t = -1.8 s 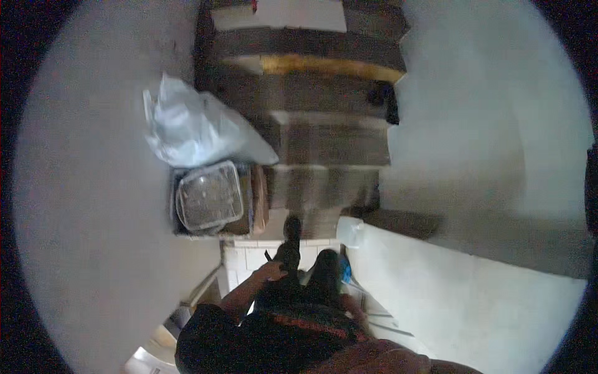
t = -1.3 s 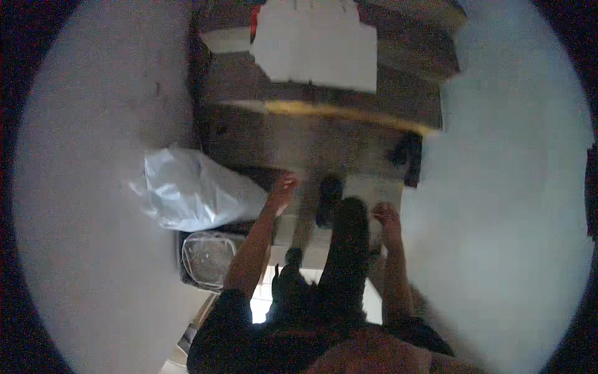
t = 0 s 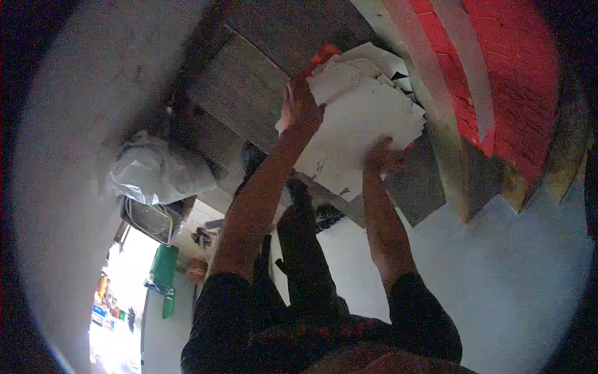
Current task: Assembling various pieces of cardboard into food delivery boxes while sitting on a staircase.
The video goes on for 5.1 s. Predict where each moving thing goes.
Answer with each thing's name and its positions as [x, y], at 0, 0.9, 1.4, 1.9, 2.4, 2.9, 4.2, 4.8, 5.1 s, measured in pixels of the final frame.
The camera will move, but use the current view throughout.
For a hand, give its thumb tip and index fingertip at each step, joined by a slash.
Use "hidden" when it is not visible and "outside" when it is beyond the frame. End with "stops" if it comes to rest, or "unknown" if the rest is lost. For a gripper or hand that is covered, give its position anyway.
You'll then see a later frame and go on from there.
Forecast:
stack of white cardboard box blanks: [353, 122] [354, 117] [349, 122] [363, 113] [355, 123] [363, 111] [371, 137] [373, 124] [371, 137]
left hand: [318, 105]/[301, 79] [304, 129]/[273, 122] [336, 151]/[318, 155] [373, 155]/[340, 143] [364, 154]/[335, 148] [341, 125]/[302, 123] [317, 121]/[281, 111] [330, 108]/[303, 79] [316, 113]/[284, 104]
right hand: [384, 140]/[403, 147] [361, 129]/[371, 123] [369, 148]/[369, 141] [392, 104]/[406, 68] [384, 123]/[394, 100] [376, 125]/[382, 107] [381, 143]/[386, 132] [408, 148]/[405, 136] [406, 161]/[412, 144]

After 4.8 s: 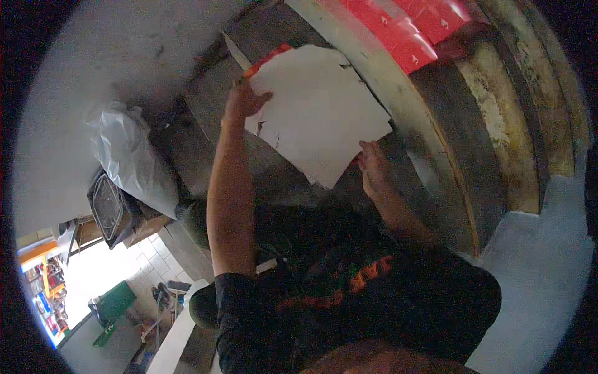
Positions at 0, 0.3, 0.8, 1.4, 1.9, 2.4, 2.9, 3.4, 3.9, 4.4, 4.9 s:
stack of white cardboard box blanks: [316, 110] [312, 117] [318, 119] [342, 91] [339, 105] [321, 85] [327, 97] [329, 93] [279, 98] [206, 267] [241, 282]
left hand: [274, 97]/[256, 76] [260, 99]/[238, 97] [260, 99]/[243, 89] [233, 91]/[219, 74] [237, 131]/[227, 109] [243, 109]/[218, 86] [238, 106]/[211, 87] [250, 100]/[227, 85] [221, 184]/[203, 164] [219, 310]/[219, 304] [277, 303]/[274, 300]
right hand: [364, 143]/[364, 140] [359, 146]/[367, 137] [365, 146]/[366, 138] [400, 124]/[404, 116] [390, 135]/[390, 125] [391, 122]/[398, 114] [392, 118]/[404, 102] [380, 117]/[385, 106] [365, 82]/[375, 64] [193, 208]/[195, 187] [215, 250]/[213, 239]

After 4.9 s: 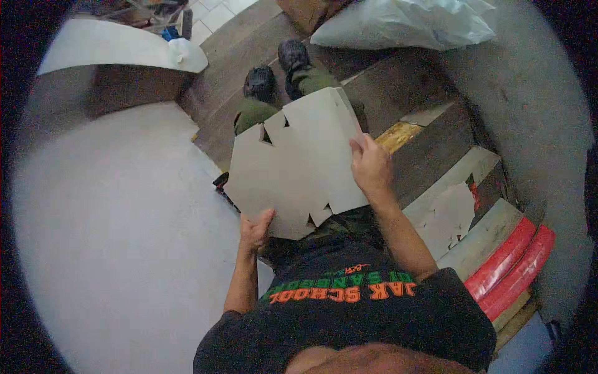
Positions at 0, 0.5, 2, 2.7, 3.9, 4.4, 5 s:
stack of white cardboard box blanks: [297, 164] [294, 160] [317, 164] [344, 157] [297, 156] [304, 171] [307, 199]
left hand: [270, 209]/[268, 201] [270, 199]/[268, 191] [350, 223]/[328, 198] [350, 218]/[345, 206] [274, 188]/[274, 181] [297, 154]/[268, 101] [325, 169]/[313, 152]
right hand: [354, 143]/[361, 137] [325, 136]/[361, 115] [350, 247]/[366, 158] [391, 119]/[366, 115] [339, 139]/[369, 114] [358, 178]/[359, 161] [356, 142]/[361, 96]

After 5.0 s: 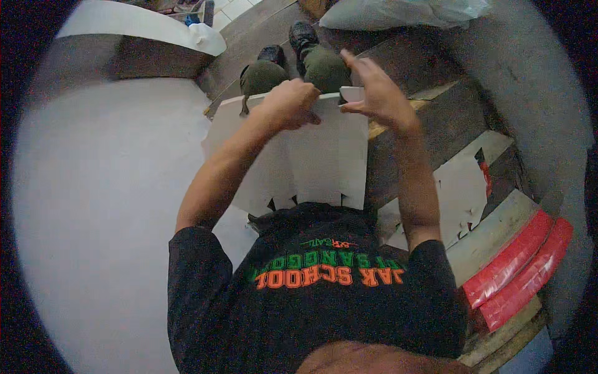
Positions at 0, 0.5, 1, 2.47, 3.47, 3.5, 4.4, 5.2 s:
stack of white cardboard box blanks: [294, 154] [281, 154] [286, 157] [292, 158] [295, 115] [294, 119] [295, 105] [291, 112]
left hand: [315, 125]/[305, 111] [317, 137]/[322, 119] [328, 145]/[330, 117] [296, 125]/[300, 101] [311, 173]/[320, 156] [311, 176]/[320, 158] [308, 166]/[314, 147] [224, 110]/[227, 114]
right hand: [347, 100]/[347, 52] [338, 143]/[345, 114] [344, 119]/[360, 126] [338, 98]/[355, 85] [336, 170]/[339, 148] [334, 174]/[334, 154] [378, 96]/[401, 81] [360, 102]/[365, 96]

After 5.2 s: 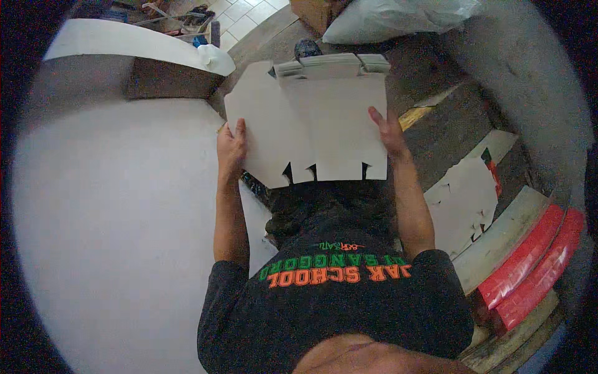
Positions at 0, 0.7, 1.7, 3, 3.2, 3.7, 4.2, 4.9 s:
left hand: [243, 119]/[245, 123] [249, 117]/[249, 120] [329, 158]/[331, 152] [318, 168]/[327, 157] [298, 174]/[302, 145] [286, 175]/[298, 156] [300, 144]/[293, 109] [320, 166]/[326, 155]
right hand: [371, 111]/[375, 105] [352, 164]/[345, 146] [354, 164]/[347, 150] [365, 150]/[364, 132] [367, 151]/[366, 137] [370, 170]/[369, 161] [371, 169]/[368, 160] [362, 176]/[363, 165]

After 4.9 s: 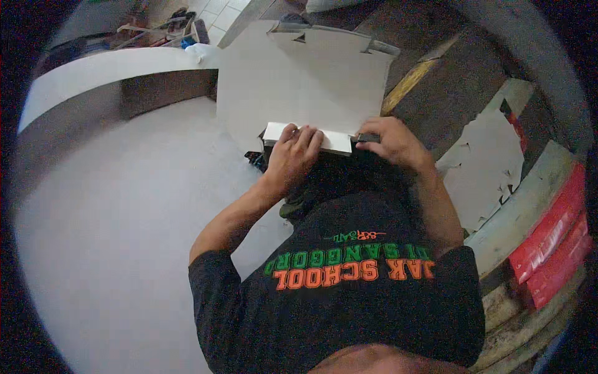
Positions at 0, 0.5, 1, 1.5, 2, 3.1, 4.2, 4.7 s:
stack of white cardboard box blanks: [301, 89] [302, 108] [307, 106] [317, 78] [377, 71] [540, 166] stops
stack of white cardboard box blanks: [481, 168] [481, 168] [481, 168] [481, 168] [481, 168] [481, 168] [481, 170] [502, 179]
left hand: [314, 146]/[317, 133] [321, 154]/[326, 139] [242, 116]/[234, 105] [296, 126]/[279, 87] [359, 150]/[345, 96] [364, 153]/[367, 118] [438, 172]/[443, 160] [443, 173]/[450, 158]
right hand: [361, 148]/[361, 136] [363, 102]/[371, 94] [373, 98]/[378, 92] [356, 78]/[364, 65] [363, 49]/[379, 29] [437, 139]/[435, 135] [499, 208]/[490, 216] [507, 234]/[507, 238]

